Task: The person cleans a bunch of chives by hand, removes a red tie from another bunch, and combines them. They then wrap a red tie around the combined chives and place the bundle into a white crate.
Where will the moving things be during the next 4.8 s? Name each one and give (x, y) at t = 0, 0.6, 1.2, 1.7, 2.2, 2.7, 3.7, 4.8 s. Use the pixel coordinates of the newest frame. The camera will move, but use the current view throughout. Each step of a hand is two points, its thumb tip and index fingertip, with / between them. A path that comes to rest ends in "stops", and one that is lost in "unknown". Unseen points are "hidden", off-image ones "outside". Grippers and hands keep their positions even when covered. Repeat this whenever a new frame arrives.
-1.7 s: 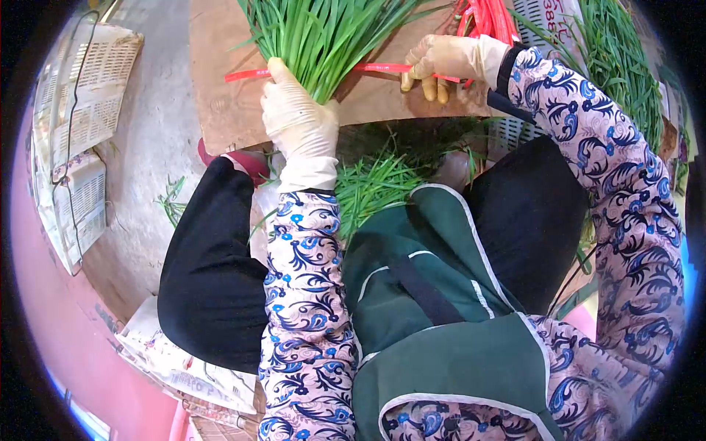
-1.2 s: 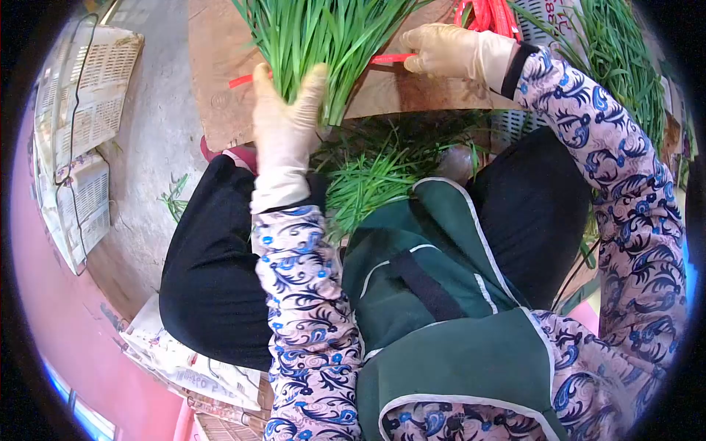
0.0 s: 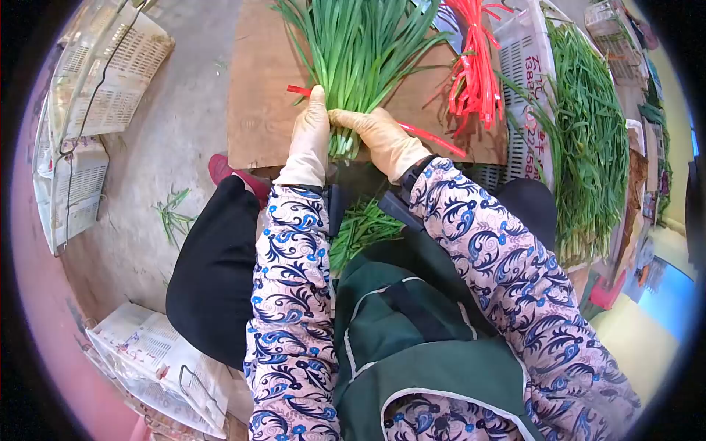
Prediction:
trimmed bunch of chives: (353, 55) (364, 74) (366, 71) (359, 53) (342, 47) (354, 51) (402, 33) (402, 33)
left hand: (314, 86)/(338, 101) (333, 100)/(336, 113) (341, 110)/(330, 115) (349, 95)/(331, 93) (318, 97)/(277, 85) (324, 102)/(287, 74) (379, 128)/(386, 107) (390, 141)/(399, 120)
right hand: (330, 112)/(328, 108) (344, 135)/(356, 126) (351, 141)/(359, 129) (354, 116)/(359, 111) (387, 109)/(395, 100) (599, 186)/(595, 179) (565, 76)/(591, 73) (564, 38)/(582, 50)

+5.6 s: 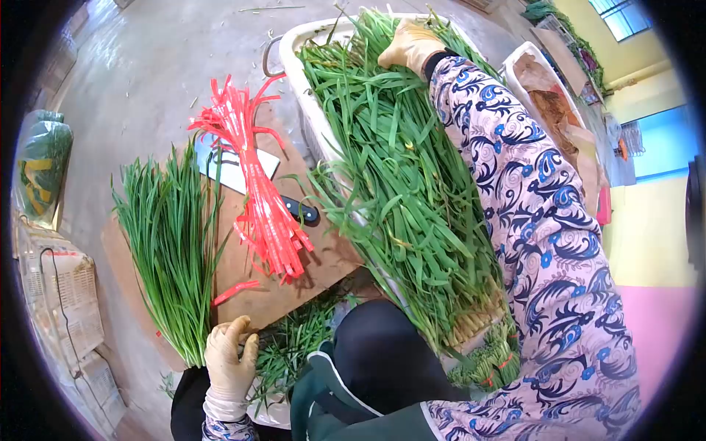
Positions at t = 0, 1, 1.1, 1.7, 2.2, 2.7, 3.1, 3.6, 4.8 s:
large leafy bunch of chives: (395, 72) (449, 119) (438, 134) (441, 147) (424, 158) (415, 173) (415, 174) (406, 178) (384, 182)
left hand: (253, 340)/(246, 322) (244, 163)/(264, 115) (234, 220)/(250, 143) (226, 216)/(256, 173) (246, 147)/(313, 167) (283, 141)/(323, 175) (272, 156)/(276, 179) (323, 129)/(327, 83) (315, 159)/(330, 159)
right hand: (386, 63)/(407, 34) (360, 174)/(357, 66) (349, 188)/(339, 112) (373, 225)/(357, 156) (378, 230)/(361, 181) (372, 249)/(342, 225) (378, 248)/(352, 227) (375, 269)/(352, 242) (378, 258)/(345, 241)

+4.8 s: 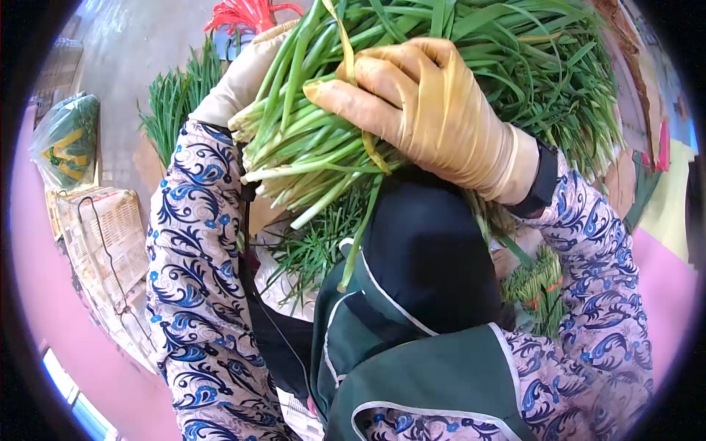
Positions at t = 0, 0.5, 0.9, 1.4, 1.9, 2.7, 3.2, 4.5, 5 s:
large leafy bunch of chives: (381, 33) (349, 88) (370, 104) (400, 72) (413, 48) (421, 26) (456, 39) (550, 127) (536, 136)
left hand: (305, 25)/(329, 25) (281, 65)/(319, 69) (277, 111)/(327, 93) (349, 113)/(361, 92) (350, 113)/(367, 85) (414, 136)/(406, 68) (441, 193)/(425, 82) (527, 381)/(439, 77) (535, 259)/(492, 126)
right hand: (374, 113)/(322, 89) (374, 97)/(327, 71) (395, 94)/(357, 53) (427, 82)/(383, 15) (474, 204)/(467, 177) (458, 74)/(386, 57) (488, 102)/(430, 78) (542, 230)/(467, 180) (571, 192)/(505, 166)

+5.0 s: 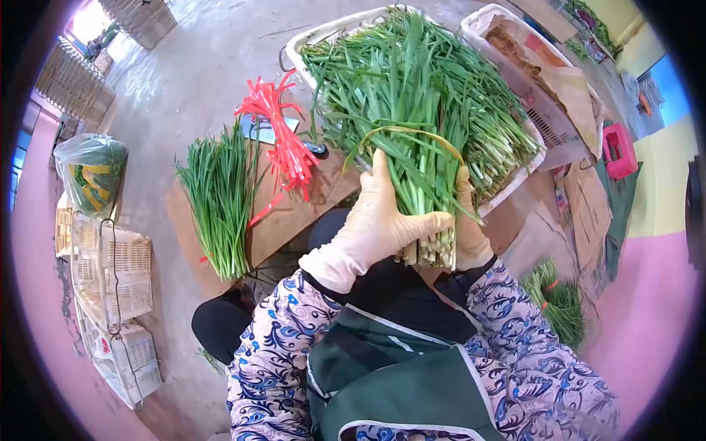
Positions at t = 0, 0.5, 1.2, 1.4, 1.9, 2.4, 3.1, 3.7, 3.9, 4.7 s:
large leafy bunch of chives: (417, 138) (432, 143) (408, 147) (388, 159) (304, 234) (262, 248) (244, 277) (228, 273) (246, 288) (258, 302)
left hand: (449, 226)/(389, 142) (456, 211)/(399, 131) (405, 170)/(374, 144) (383, 178)/(379, 169) (300, 291)/(340, 241) (305, 282)/(306, 256) (250, 312)/(251, 289) (276, 313)/(256, 287) (286, 315)/(268, 291) (280, 319)/(261, 284)
right hand: (466, 170)/(412, 171) (460, 186)/(427, 180) (446, 181)/(411, 181) (413, 196)/(393, 187) (351, 315)/(342, 245) (326, 340)/(301, 245) (288, 317)/(261, 293) (280, 320)/(243, 283) (298, 325)/(256, 301) (264, 312)/(240, 282)

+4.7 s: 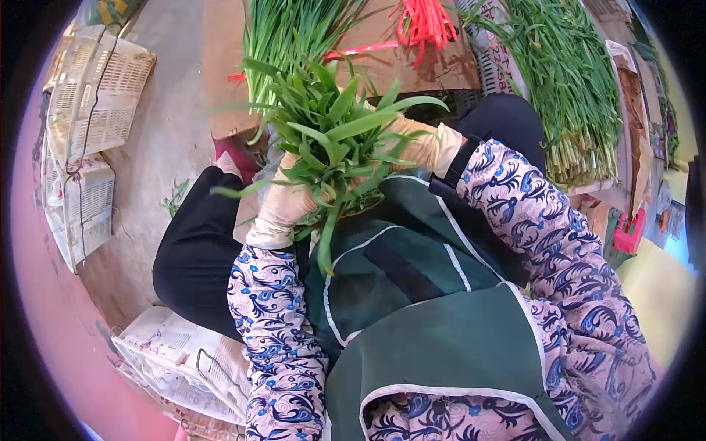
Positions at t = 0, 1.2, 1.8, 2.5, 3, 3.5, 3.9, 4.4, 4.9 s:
large leafy bunch of chives: (329, 149) (298, 136) (292, 129) (330, 130) (365, 130) (344, 168) (331, 185) (319, 187) (320, 211)
left hand: (344, 186)/(329, 135) (333, 133)/(318, 105) (325, 122)/(304, 98) (405, 158)/(321, 98) (216, 181)/(188, 146) (305, 147)/(327, 139) (342, 199)/(340, 164) (266, 159)/(254, 137) (240, 157)/(237, 145)
right hand: (358, 155)/(316, 113) (414, 113)/(385, 60) (330, 187)/(317, 85) (313, 104)/(286, 106) (391, 106)/(318, 114) (318, 192)/(305, 159) (318, 193)/(308, 173) (316, 189)/(306, 164) (324, 206)/(304, 185)

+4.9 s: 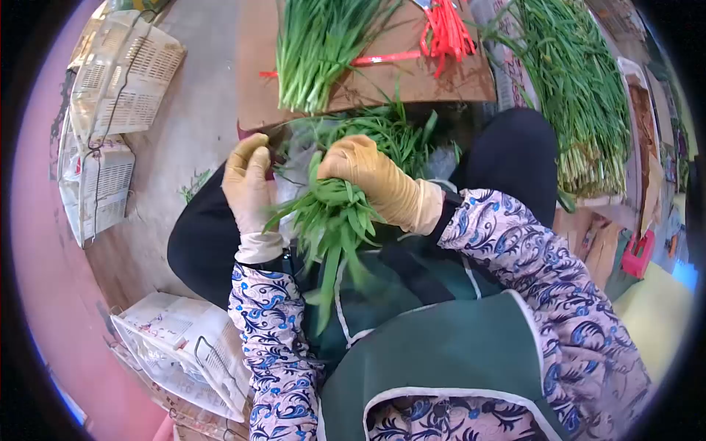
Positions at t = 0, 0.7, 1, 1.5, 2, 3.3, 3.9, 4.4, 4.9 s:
large leafy bunch of chives: (334, 204) (397, 103) (364, 142) (344, 131) (335, 160) (332, 165) (341, 137) (313, 156) (317, 154)
left hand: (262, 149)/(259, 138) (358, 182)/(322, 127) (368, 169)/(372, 156) (386, 186)/(371, 142) (293, 145)/(290, 138) (277, 143)/(281, 134) (274, 143)/(276, 134) (281, 160)/(281, 146) (288, 176)/(285, 158)
right hand: (338, 200)/(322, 179) (402, 100)/(387, 87) (346, 164)/(346, 132) (341, 159)/(333, 131) (332, 165)/(332, 141) (331, 174)/(330, 135) (332, 156)/(330, 129) (337, 161)/(334, 143) (332, 167)/(335, 145)

